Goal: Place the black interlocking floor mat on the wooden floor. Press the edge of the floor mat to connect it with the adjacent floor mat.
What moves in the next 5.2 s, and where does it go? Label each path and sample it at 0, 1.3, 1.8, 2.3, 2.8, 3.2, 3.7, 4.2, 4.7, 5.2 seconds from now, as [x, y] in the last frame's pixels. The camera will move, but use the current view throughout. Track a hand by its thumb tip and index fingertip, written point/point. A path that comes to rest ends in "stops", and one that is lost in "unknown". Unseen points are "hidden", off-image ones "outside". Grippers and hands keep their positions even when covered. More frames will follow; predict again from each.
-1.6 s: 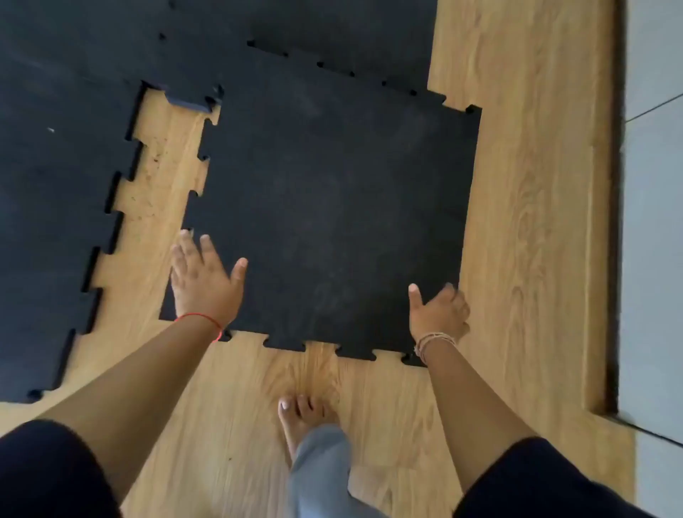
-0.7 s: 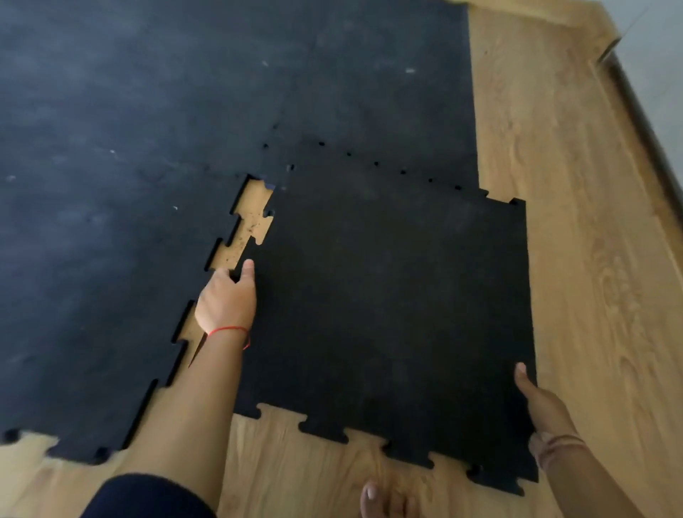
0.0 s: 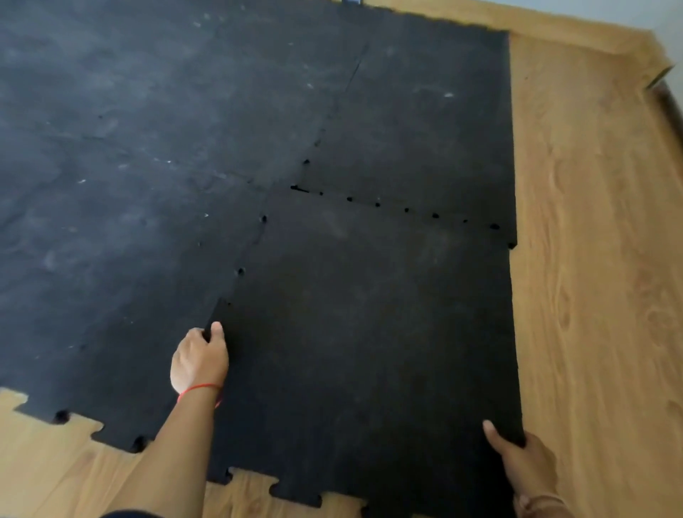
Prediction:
black interlocking floor mat: [368, 342] [349, 330] [351, 342] [345, 330] [320, 327] [330, 325] [326, 319] [331, 326] [347, 337] [348, 332]
left hand: [210, 323]/[204, 336] [194, 395]/[168, 413] [206, 422]/[170, 438] [192, 409]/[155, 424] [196, 423]/[160, 419] [197, 404]/[157, 405] [198, 405]/[173, 399] [208, 429]/[187, 397] [235, 395]/[210, 375] [248, 357]/[227, 337]
right hand: [475, 418]/[502, 433] [219, 293]/[238, 266] [223, 310]/[243, 284] [226, 299]/[237, 269] [212, 404]/[201, 325] [204, 386]/[199, 328] [209, 368]/[205, 322] [237, 432]/[215, 377] [246, 359]/[238, 309] [264, 349]/[260, 307]

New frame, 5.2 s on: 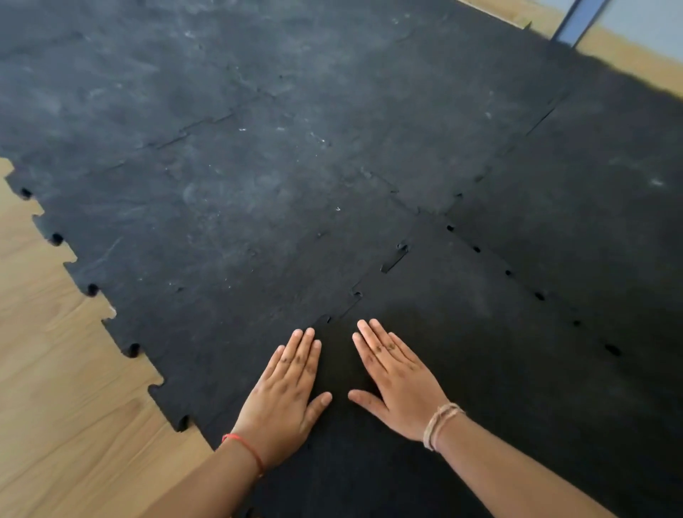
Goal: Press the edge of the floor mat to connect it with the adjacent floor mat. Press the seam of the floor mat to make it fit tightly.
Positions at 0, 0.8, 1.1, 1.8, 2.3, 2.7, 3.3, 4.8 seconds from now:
black interlocking floor mat: [454, 427] [466, 403] [480, 383] [473, 378] [477, 369] [477, 375] [478, 378] [473, 371]
left hand: [328, 390]/[311, 350] [360, 343]/[338, 312] [389, 310]/[372, 286] [422, 297]/[410, 252] [424, 294]/[408, 262] [427, 292]/[419, 248] [406, 309]/[390, 277] [404, 303]/[392, 272]
right hand: [346, 389]/[357, 334] [372, 312]/[397, 277] [387, 290]/[411, 248] [422, 261]/[476, 237] [434, 249]/[463, 232] [400, 243]/[440, 203] [466, 175]/[439, 212] [441, 220]/[445, 209]

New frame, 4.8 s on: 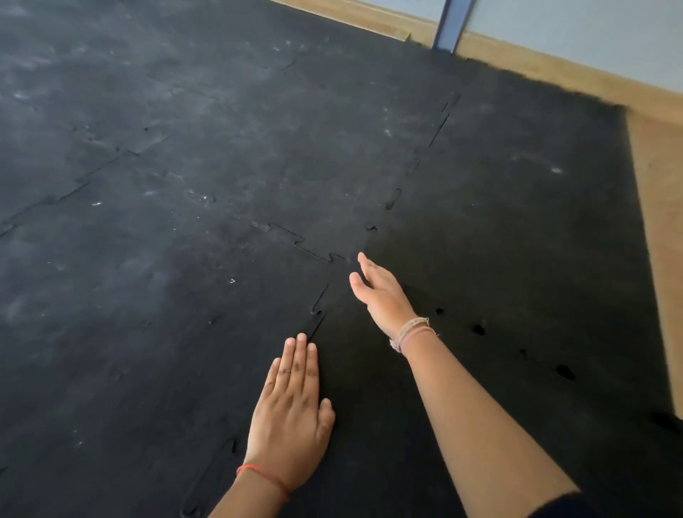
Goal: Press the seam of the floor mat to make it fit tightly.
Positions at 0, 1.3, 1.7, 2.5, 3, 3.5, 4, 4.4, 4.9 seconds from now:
black interlocking floor mat: [427, 459] [430, 448] [429, 455] [422, 458] [430, 462] [435, 442] [444, 479] [431, 477] [417, 471]
left hand: [327, 393]/[310, 347] [356, 336]/[340, 291] [361, 325]/[347, 280] [347, 354]/[329, 309] [331, 378]/[312, 324] [377, 319]/[359, 277] [426, 335]/[419, 293] [429, 329]/[424, 289] [484, 370]/[472, 319]
right hand: [353, 271]/[358, 252] [354, 333]/[371, 286] [375, 333]/[422, 296] [359, 362]/[396, 307] [319, 294]/[338, 260] [377, 345]/[417, 296] [436, 367]/[483, 329] [434, 369]/[475, 324] [484, 407]/[540, 353]

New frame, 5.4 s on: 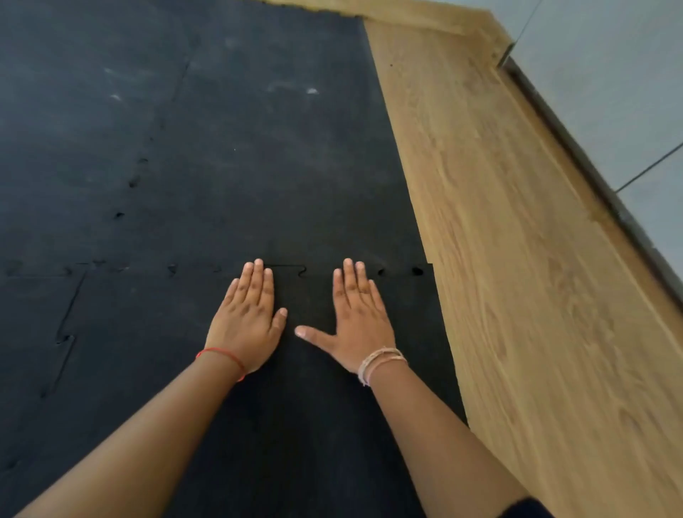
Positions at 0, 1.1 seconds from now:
black interlocking floor mat: [235, 422] [257, 413]
left hand: [285, 300]/[266, 259] [352, 305]/[336, 265]
right hand: [296, 327]/[337, 263] [365, 321]/[412, 270]

